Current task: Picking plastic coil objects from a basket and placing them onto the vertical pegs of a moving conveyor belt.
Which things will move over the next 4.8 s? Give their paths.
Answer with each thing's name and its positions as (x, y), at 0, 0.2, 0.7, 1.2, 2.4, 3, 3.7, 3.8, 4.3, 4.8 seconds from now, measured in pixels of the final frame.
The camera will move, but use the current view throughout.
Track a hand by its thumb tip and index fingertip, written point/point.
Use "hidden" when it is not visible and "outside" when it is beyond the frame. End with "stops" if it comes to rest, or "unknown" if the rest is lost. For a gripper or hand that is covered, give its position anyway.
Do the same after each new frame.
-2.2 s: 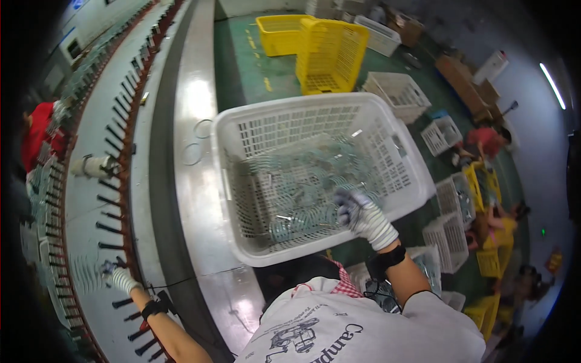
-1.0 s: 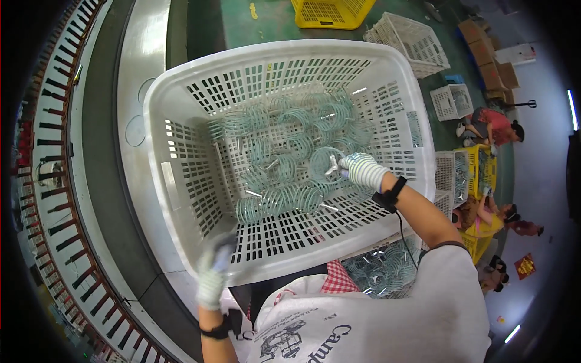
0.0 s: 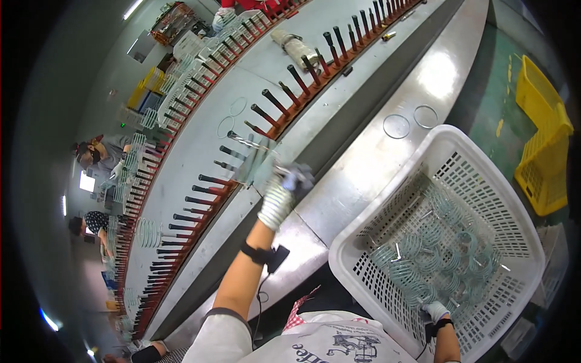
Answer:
pale green coil: (254, 163) (211, 134) (201, 105) (161, 246) (161, 246) (161, 246) (161, 246) (161, 246) hidden hidden
pale green coil: (418, 292) (431, 290) (447, 285) (470, 283) (446, 247) (304, 193) (238, 100) (241, 100) (230, 138) (230, 138)
pale green coil: hidden hidden hidden hidden (468, 273) (443, 274) (471, 274) (463, 277) (406, 268) (413, 201)
left hand: (294, 171)/(298, 170) (255, 126)/(257, 122) (239, 116)/(238, 116) (397, 257)/(402, 251) (414, 262)/(416, 261) (327, 222)/(329, 217) (273, 105)/(268, 98) (279, 116)/(270, 106) (364, 230)/(376, 200) (347, 216)/(352, 221)
right hand: (424, 307)/(424, 312) (439, 306)/(438, 311) (439, 307)/(433, 308) (453, 308)/(446, 307) (447, 273)/(442, 276) (455, 269)/(454, 271) (481, 291)/(483, 290) (473, 293)/(472, 293) (425, 257)/(422, 248) (427, 223)/(421, 225)

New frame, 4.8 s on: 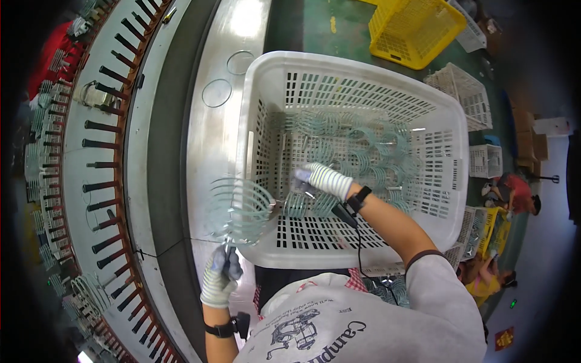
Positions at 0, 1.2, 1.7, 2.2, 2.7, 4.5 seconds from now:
pale green coil: (241, 211) (96, 117) (74, 119) (87, 328) stops
pale green coil: (299, 203) (314, 176) (333, 189) (314, 183) (265, 209) (90, 86)
pale green coil: hidden hidden hidden hidden (325, 155) (344, 137)
left hand: (219, 254)/(230, 249) (121, 117)/(115, 114) (102, 123)/(98, 126) (147, 172)/(136, 162) (238, 218)/(243, 222) (114, 91)/(110, 88)
right hand: (298, 175)/(295, 179) (321, 179)/(318, 181) (357, 196)/(349, 194) (327, 203)/(319, 201) (336, 170)/(323, 176) (365, 154)/(362, 148)

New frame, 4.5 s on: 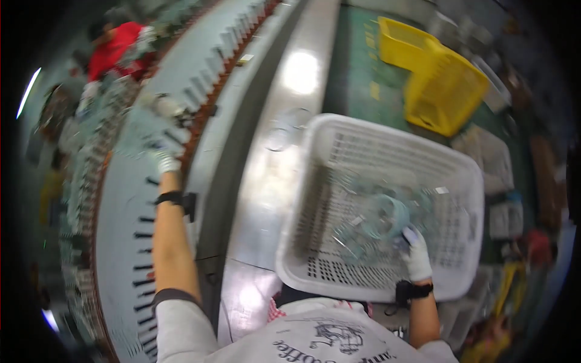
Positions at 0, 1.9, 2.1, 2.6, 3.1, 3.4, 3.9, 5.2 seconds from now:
pale green coil: (136, 134) hidden hidden (89, 253) stops
pale green coil: (386, 218) hidden (221, 222) (223, 193) (198, 150) (154, 131) (141, 118) (88, 168)
pale green coil: hidden (341, 183) (336, 182) (375, 183) (373, 164) (381, 162) (382, 155) (237, 153)
left hand: (161, 145)/(156, 140) (249, 255)/(252, 267) (249, 249)/(254, 262) (257, 227)/(259, 235) (237, 200)/(237, 197) (195, 151)/(194, 149) (173, 130)/(168, 131) (235, 184)/(264, 177)
right hand: (405, 234)/(402, 228) (330, 193)/(335, 199) (332, 198)/(337, 199) (360, 190)/(363, 188) (370, 181)/(370, 179) (376, 179)/(374, 179) (374, 184)/(371, 174) (264, 199)/(253, 189)

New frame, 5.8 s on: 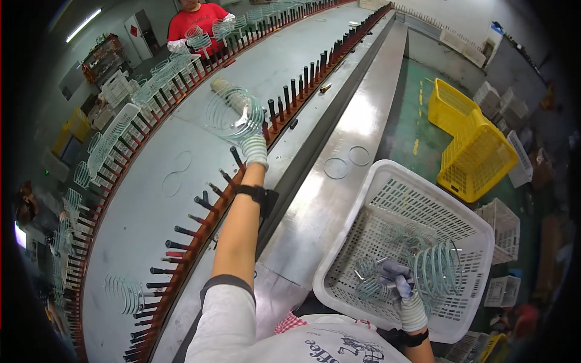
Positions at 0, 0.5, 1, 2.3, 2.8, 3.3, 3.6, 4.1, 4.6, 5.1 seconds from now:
pale green coil: (234, 113) (222, 135) (119, 339) (119, 339) (119, 339) (119, 339) (119, 339) hidden hidden hidden
pale green coil: (438, 270) (408, 258) (433, 261) (324, 343) outside (291, 342) (288, 302) (176, 134) (125, 178) hidden
left hand: (254, 121)/(249, 113) (250, 153)/(238, 151) (306, 135)/(298, 124) (212, 308)/(209, 305) (140, 315)/(138, 315) (230, 318)/(227, 310) (316, 298)/(317, 289) (188, 161)/(190, 156) (161, 194)/(161, 191) (139, 230)/(131, 226)
right hand: (398, 279)/(393, 269) (397, 266)/(391, 259) (413, 297)/(411, 290) (368, 279)/(362, 273) (365, 287)/(358, 281) (343, 288)/(337, 281) (307, 294)/(300, 279) (403, 272)/(397, 266) (435, 246)/(434, 249) (414, 255)/(415, 260)

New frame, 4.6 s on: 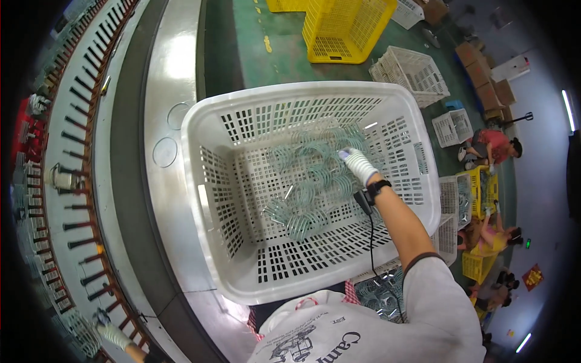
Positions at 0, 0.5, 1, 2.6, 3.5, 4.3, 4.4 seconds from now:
pale green coil: (318, 176) (316, 171) (312, 162) (80, 303) (71, 330) stops
pale green coil: hidden hidden hidden (279, 171) (183, 252) (146, 258) (129, 245)
pale green coil: hidden hidden hidden hidden (294, 189) (310, 190) (294, 184)
left hand: (99, 316)/(97, 313) (121, 348)/(117, 350) (222, 277)/(208, 260) (103, 281)/(102, 277) (216, 291)/(213, 278) (192, 296)/(208, 293) (181, 279)/(194, 275)
right hand: (338, 151)/(340, 151) (322, 166)/(327, 169) (329, 171)/(329, 179) (295, 184)/(290, 176) (208, 291)/(195, 278) (313, 193)/(313, 194) (308, 188)/(310, 186)

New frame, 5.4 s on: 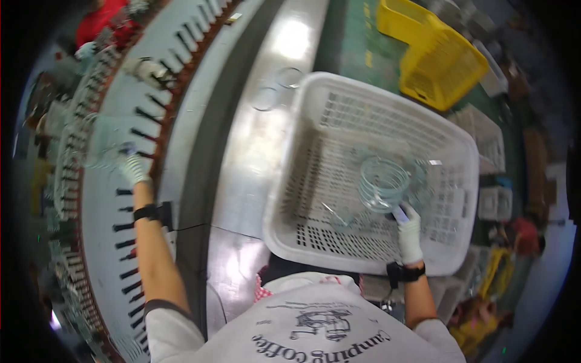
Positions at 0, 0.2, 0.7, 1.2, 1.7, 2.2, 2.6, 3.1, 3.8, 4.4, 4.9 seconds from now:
pale green coil: (100, 145) (149, 119) (149, 119) (149, 119) (149, 119) (149, 119) (149, 119) (149, 119) (149, 119) (149, 119) hidden
pale green coil: (383, 184) (387, 166) (302, 158) (249, 179) (188, 88) (160, 61) (153, 71) (172, 77) (172, 77) (172, 77) hidden
pale green coil: (343, 216) (343, 216) (343, 216) (355, 221) (350, 197) (351, 210) (349, 201) (336, 208) (266, 166) (213, 63) (187, 33)
pale green coil: hidden hidden hidden hidden hidden hidden hidden (394, 184) (368, 231) (364, 195) (369, 205)
left hand: (128, 143)/(125, 144) (171, 154)/(160, 150) (293, 221)/(297, 226) (264, 233)/(272, 238) (222, 136)/(225, 133) (205, 60)/(202, 63) (170, 88)/(165, 90) (296, 212)/(304, 202) (272, 180)/(277, 192) (241, 86)/(240, 84) (194, 44)/(193, 42)
right hand: (398, 207)/(393, 204) (389, 200)/(381, 200) (352, 195)/(343, 202) (354, 229)/(352, 231) (355, 203)/(354, 204) (371, 222)/(367, 224) (353, 212)/(349, 214) (364, 199)/(355, 207) (374, 230)/(375, 229) (378, 201)/(376, 203) (375, 209)/(370, 206)

